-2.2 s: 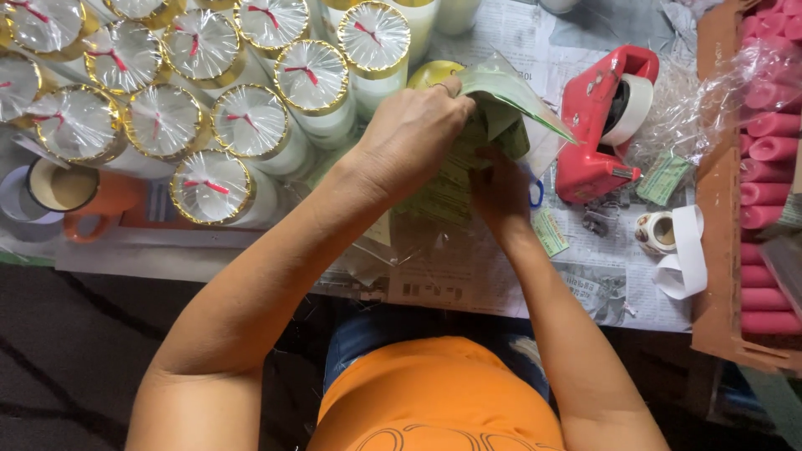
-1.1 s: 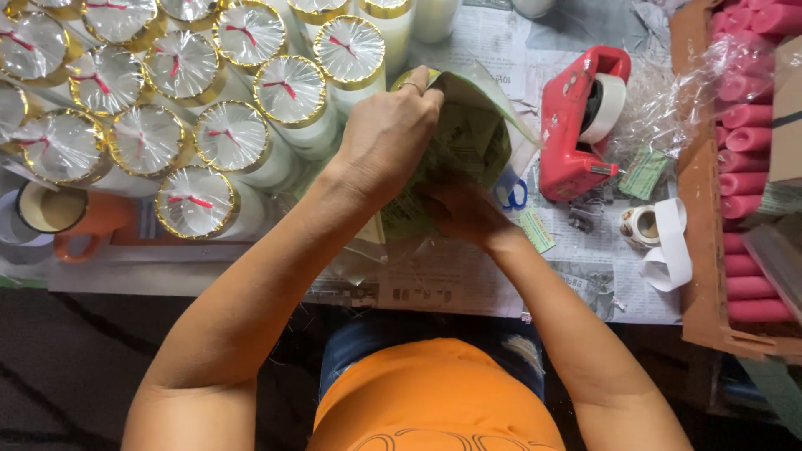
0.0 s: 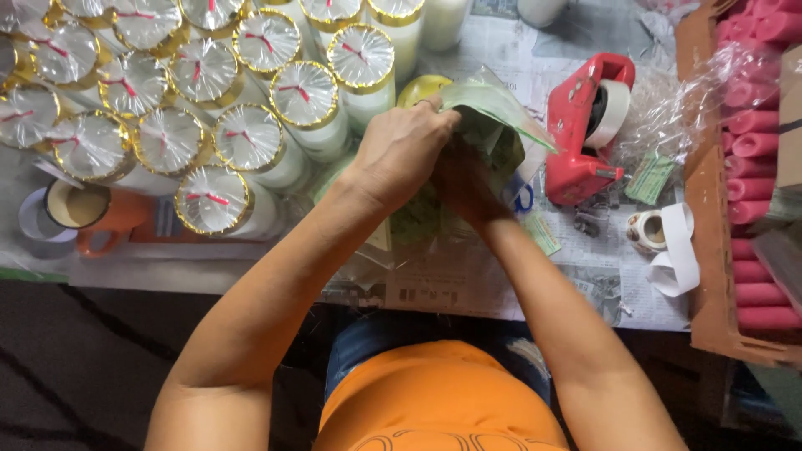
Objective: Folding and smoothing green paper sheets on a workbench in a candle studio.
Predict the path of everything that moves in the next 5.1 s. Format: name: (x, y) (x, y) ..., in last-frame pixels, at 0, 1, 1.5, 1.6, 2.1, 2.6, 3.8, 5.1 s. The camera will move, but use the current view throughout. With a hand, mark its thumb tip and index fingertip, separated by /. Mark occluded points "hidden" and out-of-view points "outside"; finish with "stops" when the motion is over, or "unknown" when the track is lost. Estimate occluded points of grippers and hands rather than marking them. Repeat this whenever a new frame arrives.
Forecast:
left hand: (431, 127)/(445, 132) (445, 131)/(456, 139) (438, 128)/(454, 135) (439, 128)/(455, 134) (450, 121)/(449, 118) (468, 168)/(464, 143) (444, 137)/(454, 134) (425, 128)/(448, 107)
right hand: (424, 152)/(426, 148) (442, 177)/(445, 157) (464, 167)/(456, 157) (459, 194)/(469, 190) (456, 159)/(451, 142) (502, 106)/(495, 136) (492, 186)/(485, 178) (492, 205)/(494, 208)

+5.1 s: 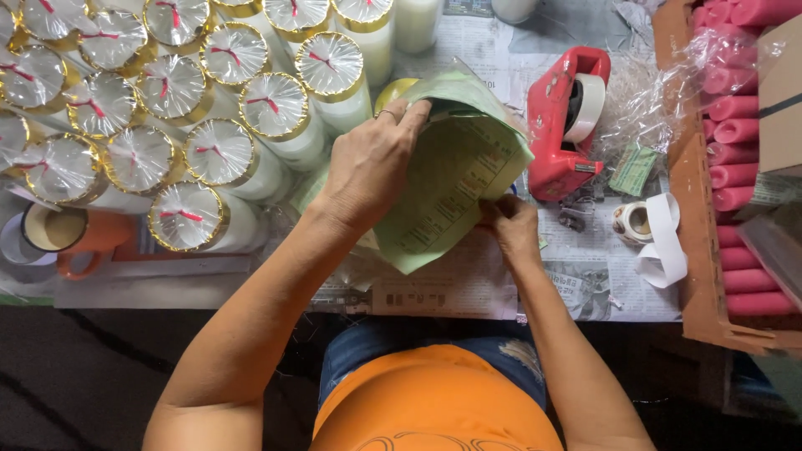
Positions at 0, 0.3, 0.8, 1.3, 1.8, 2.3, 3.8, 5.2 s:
left hand: (399, 133)/(421, 110) (398, 128)/(421, 111) (373, 121)/(416, 86) (390, 126)/(420, 106) (398, 141)/(417, 128) (402, 150)/(402, 151) (401, 144)/(394, 140) (411, 172)/(409, 135)
right hand: (477, 205)/(479, 208) (500, 202)/(507, 198) (441, 194)/(441, 184) (445, 195)/(446, 200) (443, 211)/(448, 202) (409, 141)/(416, 170) (434, 156)/(443, 158) (456, 169)/(459, 175)

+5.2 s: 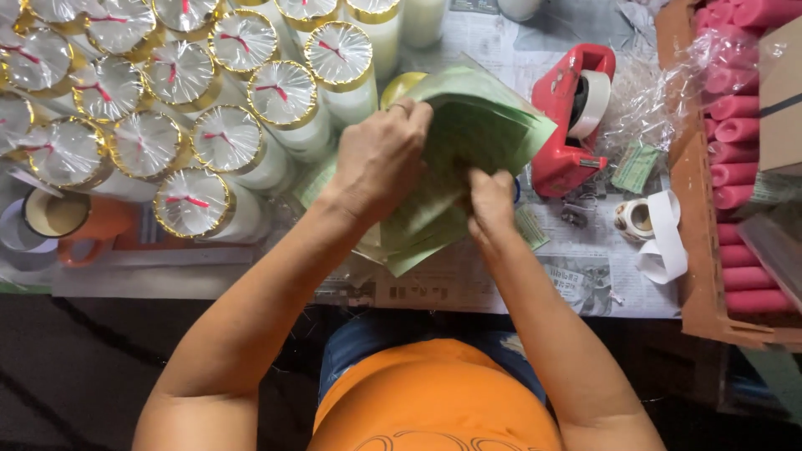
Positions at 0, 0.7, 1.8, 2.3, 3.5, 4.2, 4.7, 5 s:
green paper sheets in clear plastic sleeve: (439, 165) (438, 161) (426, 150) (428, 157) (431, 162) (434, 172) stops
left hand: (416, 163)/(416, 126) (393, 119)/(416, 115) (370, 103)/(383, 117) (357, 146)/(389, 126) (387, 116)/(414, 102) (413, 142)/(421, 126) (405, 136)/(410, 129) (421, 185)/(429, 149)
right hand: (460, 161)/(463, 168) (466, 176)/(451, 166) (413, 165)/(406, 158) (432, 188)/(428, 177) (448, 177)/(441, 153) (436, 119)/(451, 143) (458, 197)/(454, 195) (474, 151)/(473, 181)

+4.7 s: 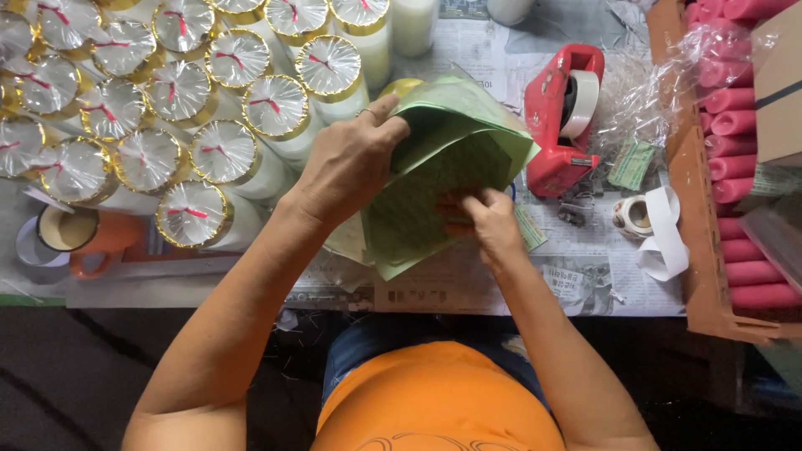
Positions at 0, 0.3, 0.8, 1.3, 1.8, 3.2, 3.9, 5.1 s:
left hand: (392, 142)/(397, 135) (412, 189)/(417, 154) (376, 133)/(397, 113) (385, 145)/(406, 126) (377, 148)/(406, 121) (388, 150)/(413, 126) (386, 150)/(413, 125) (378, 142)/(409, 113)
right hand: (449, 200)/(446, 198) (463, 154)/(464, 183) (450, 201)/(463, 208) (475, 197)/(482, 208) (382, 231)/(383, 205) (425, 171)/(427, 170) (443, 163)/(448, 173) (379, 198)/(377, 181)

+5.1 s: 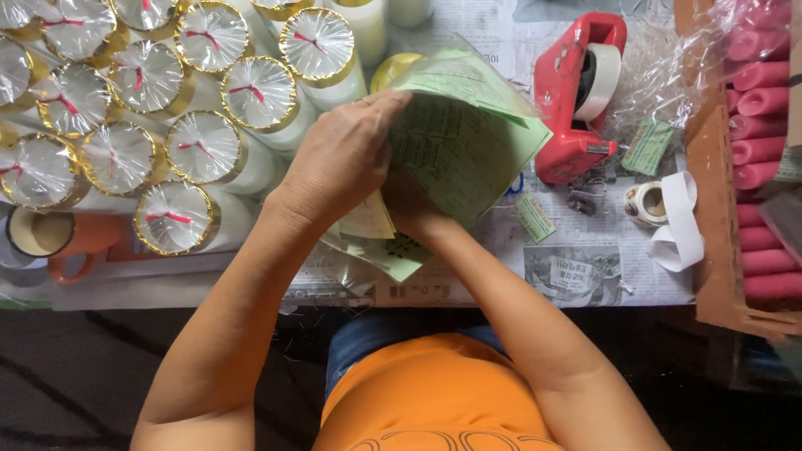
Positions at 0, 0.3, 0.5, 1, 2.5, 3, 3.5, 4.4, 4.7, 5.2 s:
green paper sheets in clear plastic sleeve: (436, 153) (437, 156) (432, 157) (430, 161) (433, 167) (436, 160) (445, 158) (446, 173) stops
left hand: (381, 134)/(414, 100) (386, 139)/(418, 108) (389, 137)/(419, 108) (391, 137)/(419, 109) (447, 208)/(440, 155) (423, 148)/(444, 120) (398, 118)/(419, 107) (383, 172)/(432, 111) (373, 168)/(428, 108) (369, 171)/(425, 109)
right hand: (380, 188)/(377, 168) (458, 174)/(455, 163) (473, 173)/(476, 156) (467, 145)/(459, 159) (482, 125)/(491, 143) (500, 148)/(508, 166) (488, 184)/(490, 190) (498, 213)/(494, 210) (501, 220)/(505, 235) (490, 221)/(507, 249)

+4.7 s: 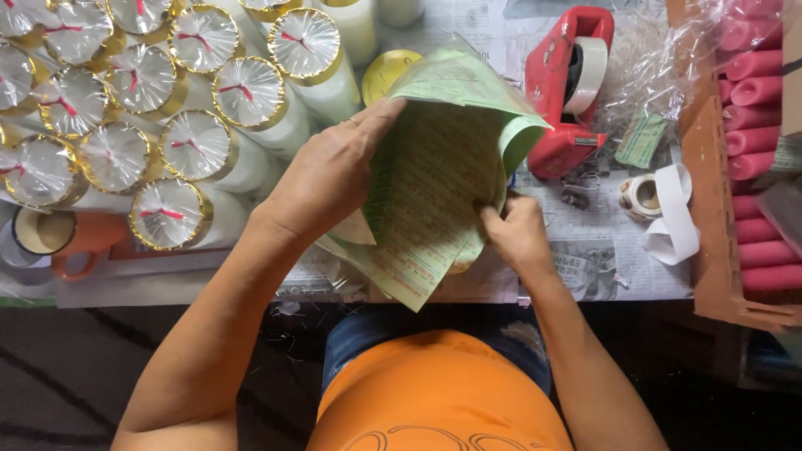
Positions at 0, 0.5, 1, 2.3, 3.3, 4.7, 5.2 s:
green paper sheets in clear plastic sleeve: (432, 169) (428, 171) (420, 151) (430, 154) (409, 158) outside outside
left hand: (353, 161)/(405, 100) (348, 164)/(400, 101) (397, 183)/(436, 131) (464, 213)/(452, 185) (477, 203)/(472, 201) (418, 265)/(423, 246) (399, 248)/(405, 221)
right hand: (488, 213)/(492, 229) (474, 213)/(492, 241) (412, 192)/(421, 194) (470, 195)/(477, 200) (481, 178)/(473, 196) (546, 115)/(537, 102) outside

